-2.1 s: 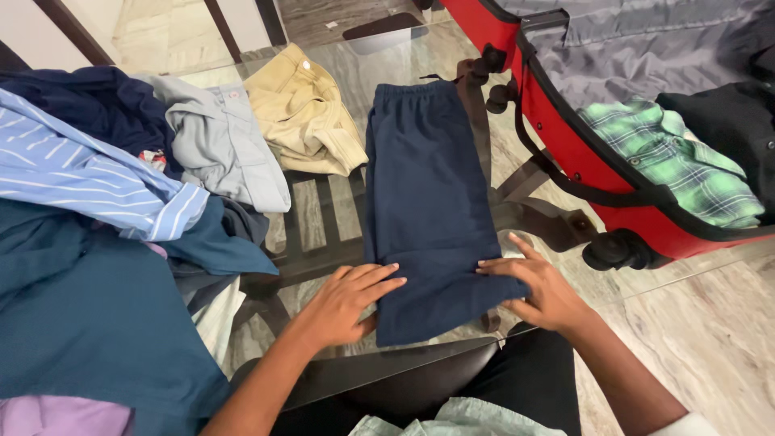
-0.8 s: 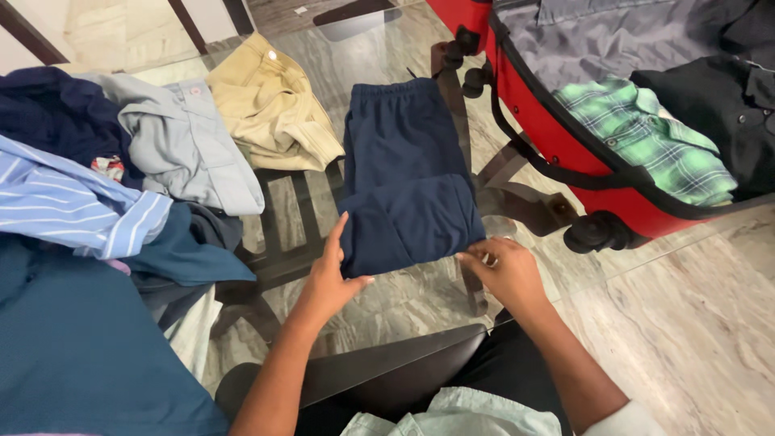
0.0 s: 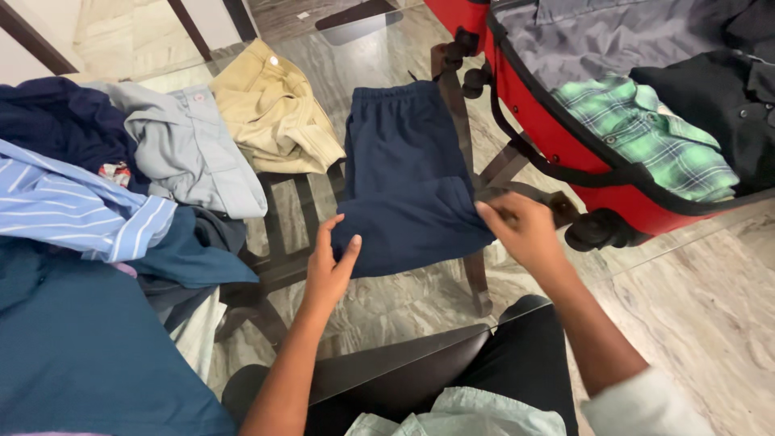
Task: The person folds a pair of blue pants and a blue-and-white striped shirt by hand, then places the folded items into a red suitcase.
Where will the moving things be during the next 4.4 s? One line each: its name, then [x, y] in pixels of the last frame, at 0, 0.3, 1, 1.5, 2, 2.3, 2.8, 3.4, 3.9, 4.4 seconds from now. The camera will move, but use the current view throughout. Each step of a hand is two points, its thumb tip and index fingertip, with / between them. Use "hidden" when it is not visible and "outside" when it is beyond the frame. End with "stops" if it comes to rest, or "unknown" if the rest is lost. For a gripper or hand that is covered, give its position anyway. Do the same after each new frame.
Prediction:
left hand: [359, 238]/[343, 216] [367, 250]/[357, 224] [413, 227]/[404, 194] [355, 207]/[346, 204] [372, 214]/[360, 195] [381, 212]/[367, 191] [372, 182]/[370, 183] [353, 180]/[353, 188] [342, 202]/[366, 174] [347, 230]/[375, 209]
right hand: [479, 209]/[486, 207] [449, 198]/[463, 201] [432, 223]/[450, 180] [460, 211]/[470, 183] [474, 218]/[477, 197] [457, 225]/[457, 196] [454, 225]/[455, 196] [456, 226]/[457, 199] [483, 206]/[470, 187] [479, 238]/[452, 209]

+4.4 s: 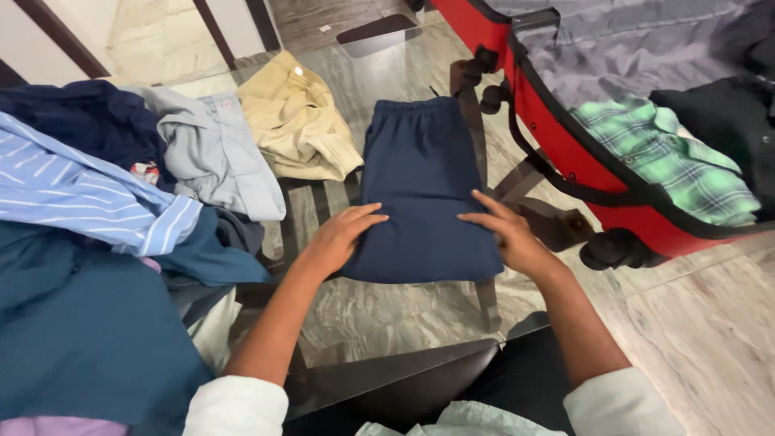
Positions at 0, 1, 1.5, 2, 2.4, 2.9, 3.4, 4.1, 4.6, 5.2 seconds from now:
navy blue drawstring pants: [424, 196] [412, 181] [411, 178] [412, 180] [410, 176] [416, 179] [415, 185] [414, 190] stops
left hand: [357, 235]/[386, 215] [381, 234]/[356, 201] [382, 239]/[356, 199] [376, 228]/[352, 196] [380, 216]/[356, 193] [366, 218]/[375, 192] [379, 235]/[369, 194] [361, 221]/[354, 198] [365, 233]/[359, 195] [362, 234]/[364, 198]
right hand: [487, 247]/[461, 218] [472, 214]/[491, 212] [443, 221]/[451, 214] [480, 196]/[483, 195] [453, 228]/[465, 201] [474, 206]/[482, 198] [463, 222]/[479, 195] [483, 238]/[494, 217] [466, 216]/[479, 225] [463, 214]/[488, 235]

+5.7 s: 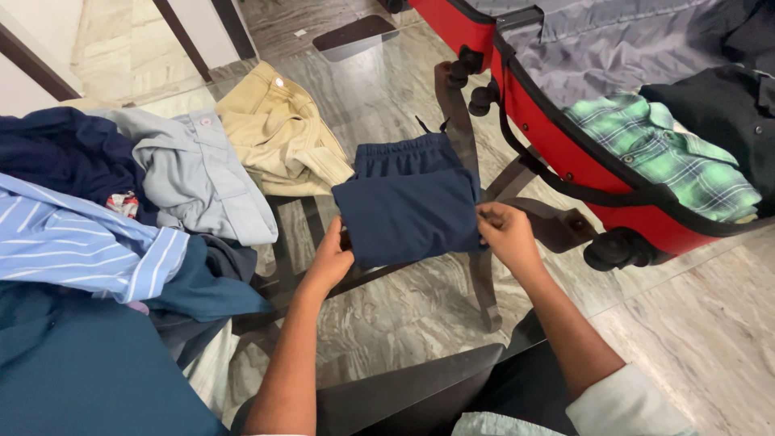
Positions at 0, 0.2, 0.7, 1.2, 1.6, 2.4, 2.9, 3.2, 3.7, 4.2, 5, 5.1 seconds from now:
navy blue drawstring pants: [407, 203] [409, 205] [415, 207] [416, 218] [421, 220] [428, 230] [418, 222] [434, 230] [431, 209] [431, 192] [418, 184] [419, 180]
left hand: [359, 249]/[359, 212] [361, 249]/[359, 210] [357, 237]/[360, 210] [362, 261]/[355, 229] [372, 225]/[340, 190] [380, 236]/[372, 213] [417, 260]/[411, 222] [358, 263]/[384, 228] [361, 238]/[367, 219] [368, 192]/[365, 207] [378, 195]/[367, 196] [379, 196]/[368, 196]
right hand: [477, 218]/[473, 217] [472, 207]/[478, 219] [471, 249]/[487, 217] [492, 276]/[491, 242] [466, 212]/[479, 186] [490, 236]/[486, 221] [424, 281]/[434, 217] [516, 251]/[486, 223] [499, 235]/[496, 200] [494, 191]/[502, 174] [526, 184]/[532, 185] [509, 195]/[513, 199]

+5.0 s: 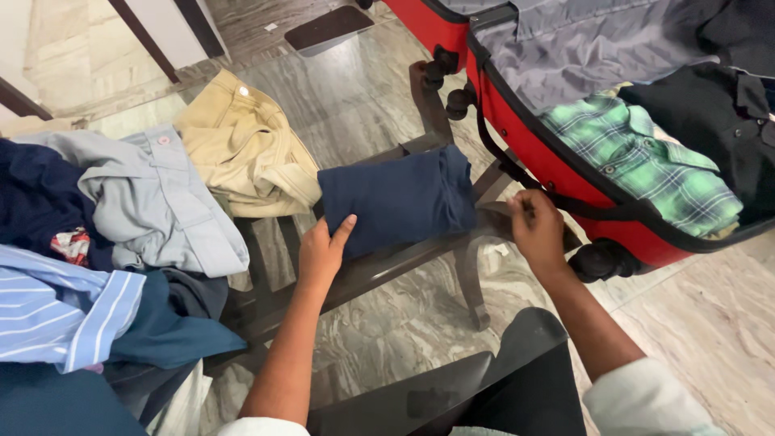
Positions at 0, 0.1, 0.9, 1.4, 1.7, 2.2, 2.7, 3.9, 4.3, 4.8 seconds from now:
navy blue drawstring pants: [397, 201] [398, 197] [401, 198] [403, 200] [405, 201] [410, 195] [410, 196] [424, 204] [463, 263] [505, 140]
left hand: [355, 217]/[344, 216] [356, 217]/[345, 215] [359, 219]/[348, 215] [363, 221]/[350, 218] [361, 221]/[351, 215] [363, 221]/[351, 215] [361, 219]/[350, 217] [375, 240]/[349, 203] [410, 284]/[441, 258] [395, 247]/[366, 201]
right hand: [509, 197]/[515, 197] [492, 209]/[496, 212] [477, 209]/[483, 205] [447, 174]/[460, 169] [473, 163]/[477, 164] [463, 143]/[470, 143] [481, 170]/[487, 169] [464, 217]/[531, 135] [488, 247]/[464, 205] [569, 129]/[581, 80]

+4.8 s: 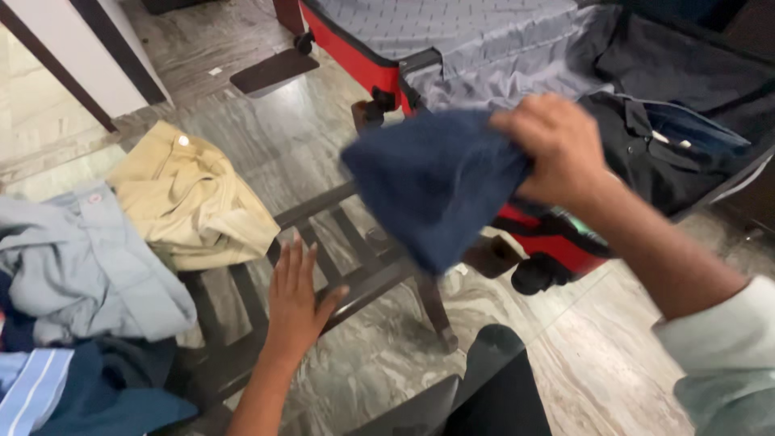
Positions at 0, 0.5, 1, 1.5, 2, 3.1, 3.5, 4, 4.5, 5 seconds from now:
navy blue drawstring pants: [436, 182] [461, 91] [455, 122] [473, 126] stops
blue-and-white striped shirt: [29, 390] [29, 390] [29, 390] [29, 390] [29, 390] [225, 415] outside [379, 339] [365, 295] [373, 309]
left hand: [345, 287]/[313, 244] [346, 295]/[314, 254] [341, 297]/[310, 260] [352, 282]/[318, 250] [247, 309]/[224, 278] outside/[495, 416] [367, 396]/[375, 366] [187, 275]/[192, 272] [266, 291]/[234, 265] [326, 309]/[300, 270]
right hand: [491, 167]/[495, 126] [505, 85]/[493, 66] [476, 134]/[458, 116] [425, 238]/[380, 210] [347, 299]/[340, 265] [392, 306]/[372, 281] [394, 346]/[374, 311] [342, 181]/[336, 160] [309, 253]/[299, 232] [310, 243]/[296, 229]

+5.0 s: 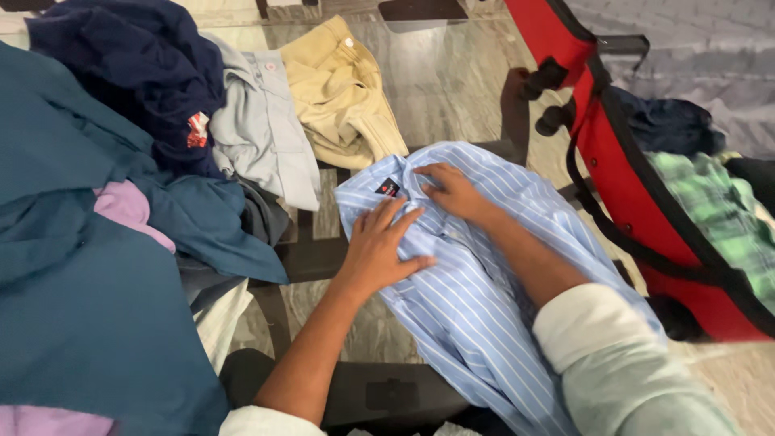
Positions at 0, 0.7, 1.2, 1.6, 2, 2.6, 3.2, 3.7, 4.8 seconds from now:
blue-and-white striped shirt: [490, 279] [471, 280] [430, 223] [435, 126] [428, 187] [437, 3] [424, 182] [423, 206] [469, 161]
left hand: [424, 259]/[413, 212] [348, 237]/[315, 240] [247, 124]/[259, 125] outside [247, 70]/[254, 67] unknown
right hand: [424, 190]/[416, 171] [513, 165]/[513, 151] [535, 73]/[523, 64] unknown

